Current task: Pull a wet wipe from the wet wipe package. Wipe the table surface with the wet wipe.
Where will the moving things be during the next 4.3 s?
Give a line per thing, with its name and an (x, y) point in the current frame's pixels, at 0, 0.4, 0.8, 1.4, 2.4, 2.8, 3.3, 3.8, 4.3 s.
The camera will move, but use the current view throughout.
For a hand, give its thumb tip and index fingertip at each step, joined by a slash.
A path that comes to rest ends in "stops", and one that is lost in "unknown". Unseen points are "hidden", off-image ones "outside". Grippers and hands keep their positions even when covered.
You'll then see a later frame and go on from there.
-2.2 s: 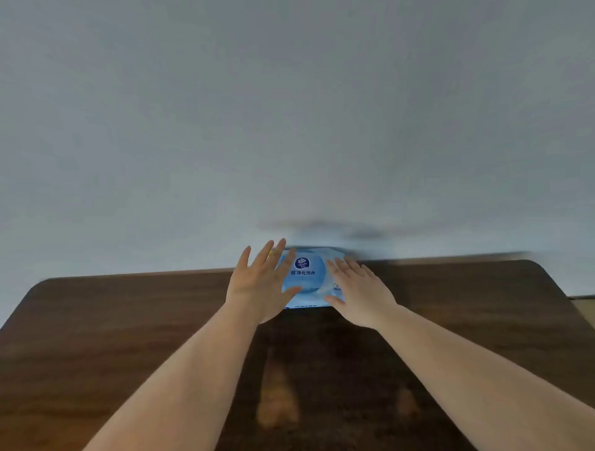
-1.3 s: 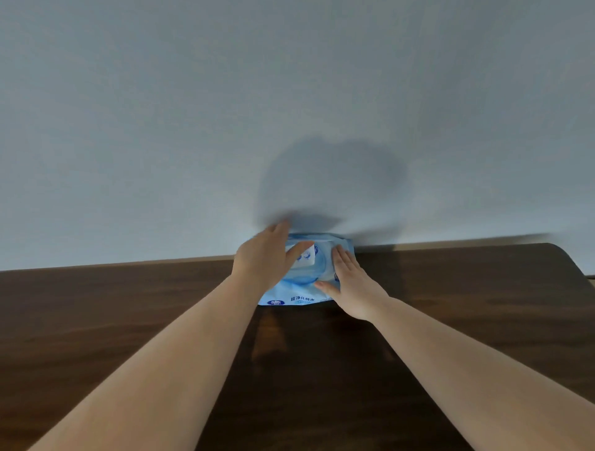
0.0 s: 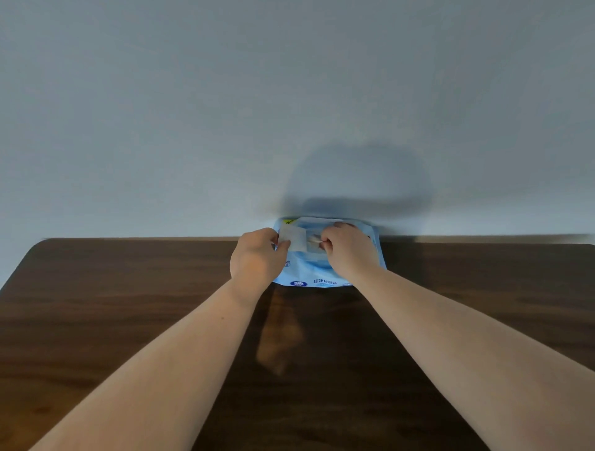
white wet wipe: (315, 241) (325, 238) (346, 222) (234, 276) (148, 273) (164, 362) (139, 340) (39, 345) (135, 333)
left hand: (282, 236)/(277, 247) (278, 235)/(275, 249) (297, 227)/(287, 213) (236, 235)/(219, 218) (73, 285)/(68, 252) (66, 353)/(63, 326) (50, 427)/outside (54, 425)/outside (58, 419)/(12, 377)
right hand: (324, 236)/(327, 243) (337, 222)/(342, 231) (360, 189)/(363, 196) (233, 237)/(242, 241) (183, 246)/(173, 229) (124, 366)/(144, 368) (110, 349)/(124, 310) outside/(17, 318) (101, 345)/(122, 305)

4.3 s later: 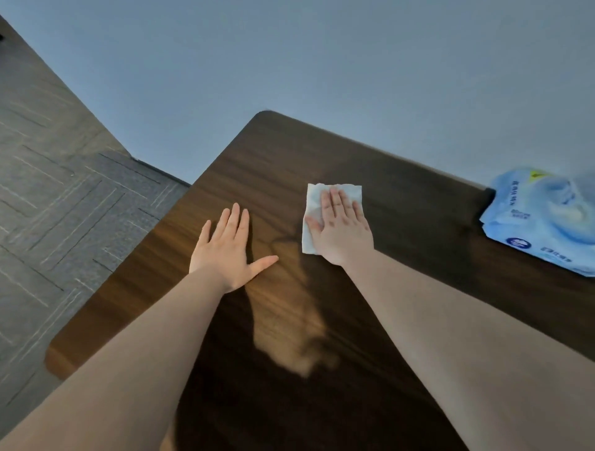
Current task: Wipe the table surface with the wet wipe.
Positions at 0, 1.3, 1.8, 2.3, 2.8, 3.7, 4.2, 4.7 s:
white wet wipe: (333, 218) outside outside (538, 312) (349, 232) (310, 221) (513, 301) outside
left hand: (280, 253)/(246, 206) outside outside (446, 312)/(416, 253) (308, 284)/(273, 235) (308, 284)/(276, 237) (385, 315)/(369, 265) outside
right hand: (310, 214)/(327, 189) outside outside (515, 298)/(539, 270) (327, 229)/(342, 203) (288, 220)/(301, 191) (490, 292)/(510, 263) outside

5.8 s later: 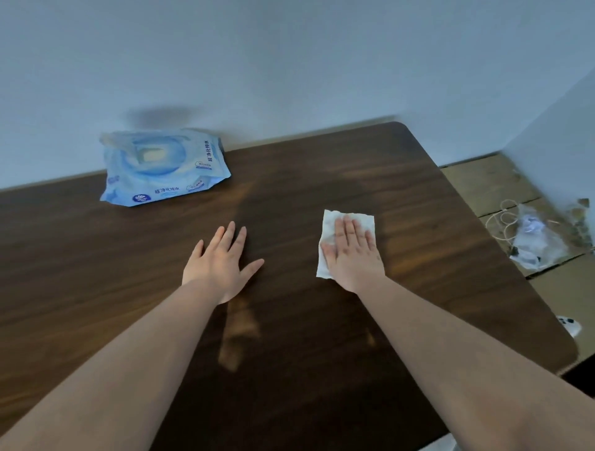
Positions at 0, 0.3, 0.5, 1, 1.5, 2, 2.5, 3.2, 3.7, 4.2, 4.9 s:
white wet wipe: (346, 244) (240, 267) (155, 297) outside outside outside (215, 283) (432, 238) (414, 245) (238, 278) outside
left hand: (262, 256)/(245, 223) (145, 302)/(121, 268) (45, 359)/(8, 324) outside outside outside (134, 352)/(102, 309) (339, 281)/(310, 241) (333, 282)/(306, 243) (87, 390)/(45, 350) outside
right hand: (326, 241)/(341, 217) (215, 269)/(227, 236) (122, 307)/(136, 266) outside outside outside (188, 290)/(198, 251) (416, 235)/(429, 215) (397, 241)/(412, 220) (212, 281)/(225, 247) outside

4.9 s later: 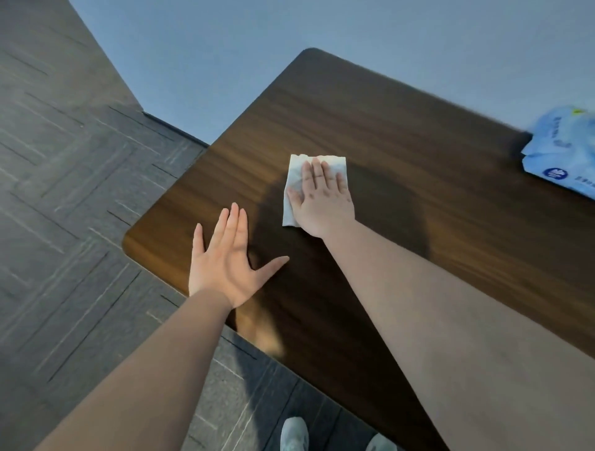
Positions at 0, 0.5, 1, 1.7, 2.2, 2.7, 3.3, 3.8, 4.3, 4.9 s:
white wet wipe: (315, 190) (261, 185) (363, 242) outside outside outside (482, 316) (303, 237) (259, 228) (467, 325)
left hand: (286, 250)/(241, 203) (284, 252)/(236, 200) (310, 263)/(276, 212) outside outside outside (374, 312)/(342, 249) (279, 296)/(228, 233) (279, 296)/(230, 230) (396, 335)/(367, 266)
right hand: (291, 187)/(308, 160) (238, 188)/(249, 158) (341, 239)/(356, 206) outside outside outside (460, 303)/(485, 275) (277, 236)/(294, 202) (234, 231)/(245, 197) (443, 317)/(463, 281)

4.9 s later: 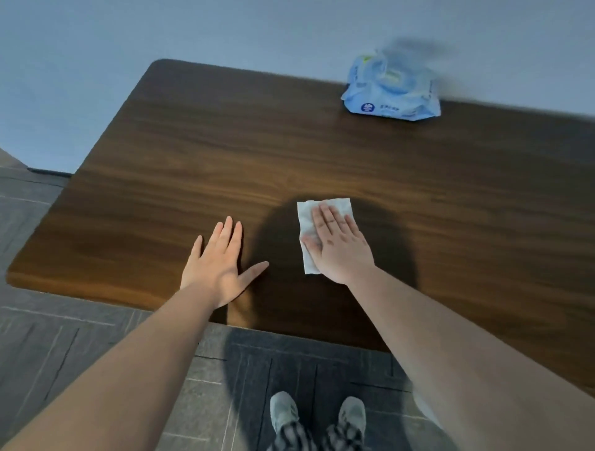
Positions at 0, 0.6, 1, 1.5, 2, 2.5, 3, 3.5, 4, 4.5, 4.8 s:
white wet wipe: (326, 234) (573, 287) outside outside (431, 277) (225, 253) (158, 253) (263, 274) (464, 306) outside outside
left hand: (268, 257)/(239, 218) (472, 279)/(451, 230) (506, 285)/(487, 239) (492, 283)/(471, 239) (302, 266)/(281, 223) (161, 292)/(118, 243) (161, 300)/(118, 243) (204, 295)/(186, 240) (387, 300)/(377, 244) (574, 330)/(569, 282) outside
right hand: (306, 235)/(316, 204) (552, 274)/(574, 255) outside outside (409, 268)/(433, 245) (196, 254)/(216, 222) (129, 262)/(142, 227) (236, 278)/(252, 240) (440, 297)/(462, 269) outside outside

